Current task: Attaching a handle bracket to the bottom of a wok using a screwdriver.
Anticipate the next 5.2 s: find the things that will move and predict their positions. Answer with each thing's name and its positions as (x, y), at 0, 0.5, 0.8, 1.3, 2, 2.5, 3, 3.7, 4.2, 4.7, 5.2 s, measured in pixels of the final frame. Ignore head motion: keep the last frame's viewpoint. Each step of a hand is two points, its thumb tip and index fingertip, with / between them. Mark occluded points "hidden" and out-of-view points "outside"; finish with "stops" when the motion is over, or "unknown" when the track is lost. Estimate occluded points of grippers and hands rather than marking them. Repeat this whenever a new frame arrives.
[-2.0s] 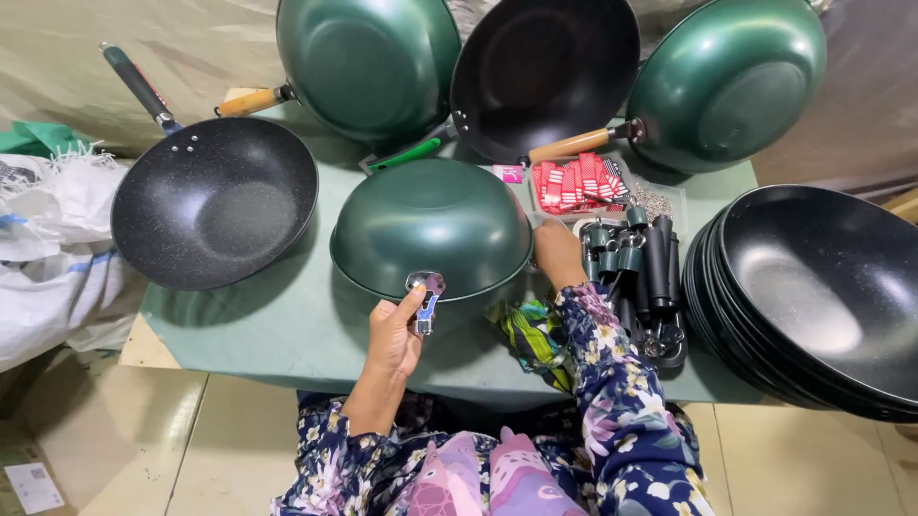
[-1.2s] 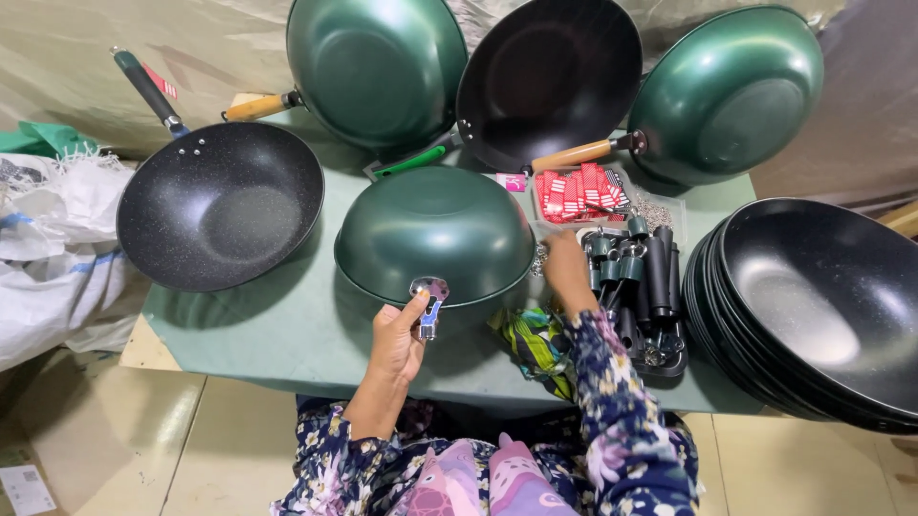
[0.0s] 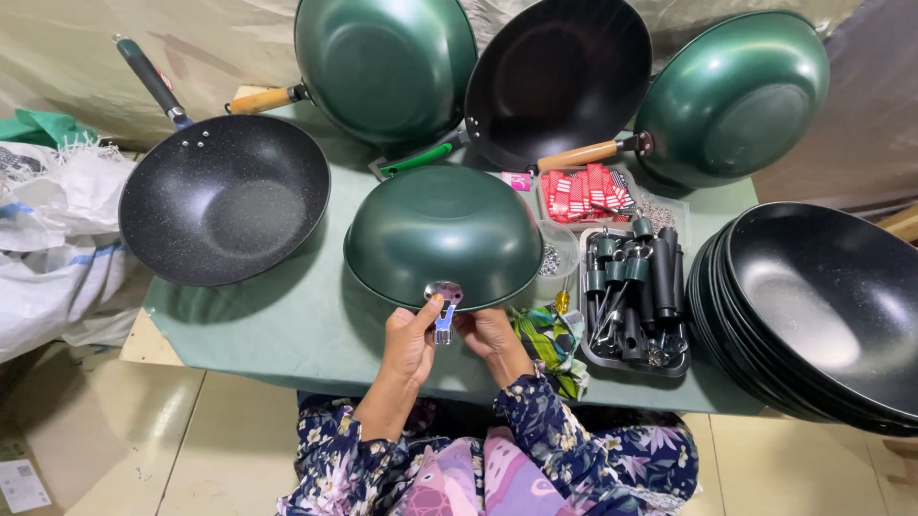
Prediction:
right hand: (451, 302)/(460, 283) (456, 300)/(465, 278) (466, 302)/(470, 280) (466, 302)/(470, 277) (460, 307)/(466, 282) (471, 317)/(473, 292) (470, 315)/(473, 303) (542, 270)/(540, 262) (549, 247)/(546, 253) stops

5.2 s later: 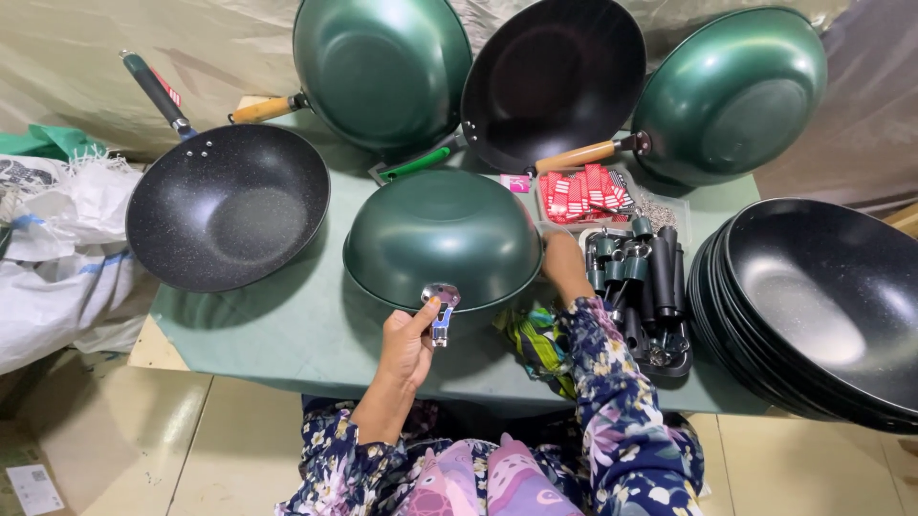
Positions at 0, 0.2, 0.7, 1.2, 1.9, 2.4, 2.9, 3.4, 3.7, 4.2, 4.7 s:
small metal nut: hidden (555, 237) (490, 301) (467, 305) stops
left hand: (434, 306)/(430, 295) (436, 305)/(431, 302) (448, 315)/(442, 303) stops
right hand: (542, 248)/(541, 247) (557, 247)/(554, 237) (494, 306)/(489, 297) (474, 312)/(468, 305) (469, 304)/(466, 295) (472, 305)/(467, 302) stops

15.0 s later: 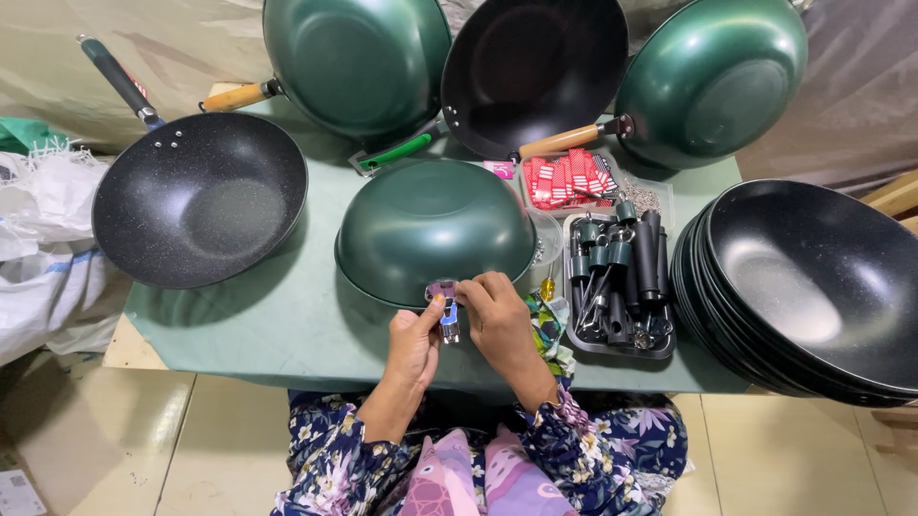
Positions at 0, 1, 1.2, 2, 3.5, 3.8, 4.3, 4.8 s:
chrome handle bracket: (448, 307) (446, 306) (445, 306) (444, 305) (430, 285) (432, 285) (433, 289) (438, 291)
left hand: (440, 306)/(434, 294) (441, 305)/(434, 293) (441, 305)/(434, 292) (438, 304)/(430, 291) (424, 273)/(410, 267) (428, 274)/(413, 264) (428, 280)/(415, 272) (430, 281)/(422, 275)
right hand: (457, 290)/(457, 292) (450, 290)/(462, 293) (451, 290)/(462, 293) (451, 288)/(460, 292) (525, 226)/(529, 230) (525, 222)/(527, 229) (528, 229)/(530, 232) (542, 255)/(538, 248)

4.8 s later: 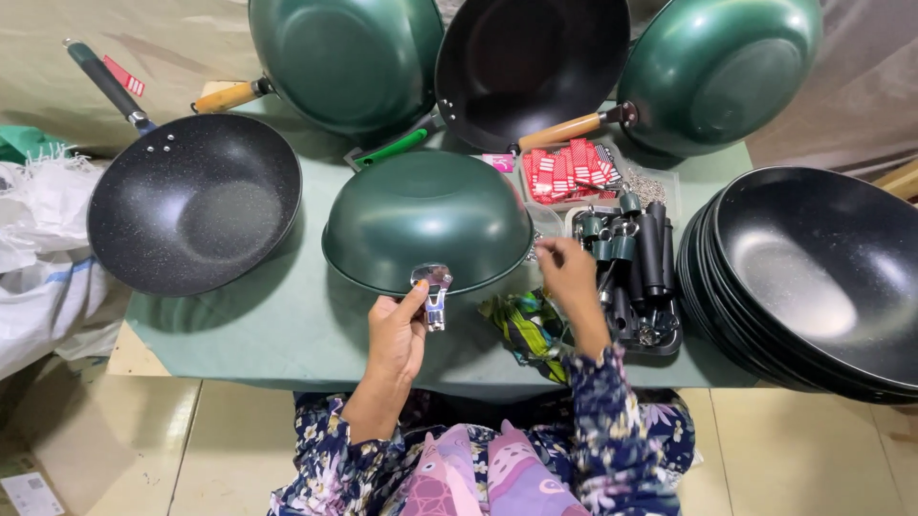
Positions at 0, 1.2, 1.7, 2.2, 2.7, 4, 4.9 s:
chrome handle bracket: (433, 292) (439, 301) (439, 302) (437, 301) (438, 300) (415, 291) (418, 294)
left hand: (425, 283)/(417, 276) (426, 295)/(418, 286) (426, 296)/(418, 285) (425, 294)/(417, 284) (425, 292)/(418, 281) (404, 275)/(392, 308) (407, 276)/(392, 306)
right hand: (538, 253)/(535, 246) (446, 289)/(447, 263) (444, 283)/(445, 253) (505, 301)/(505, 272) (451, 290)/(454, 257) (504, 286)/(490, 280) (538, 230)/(536, 237)

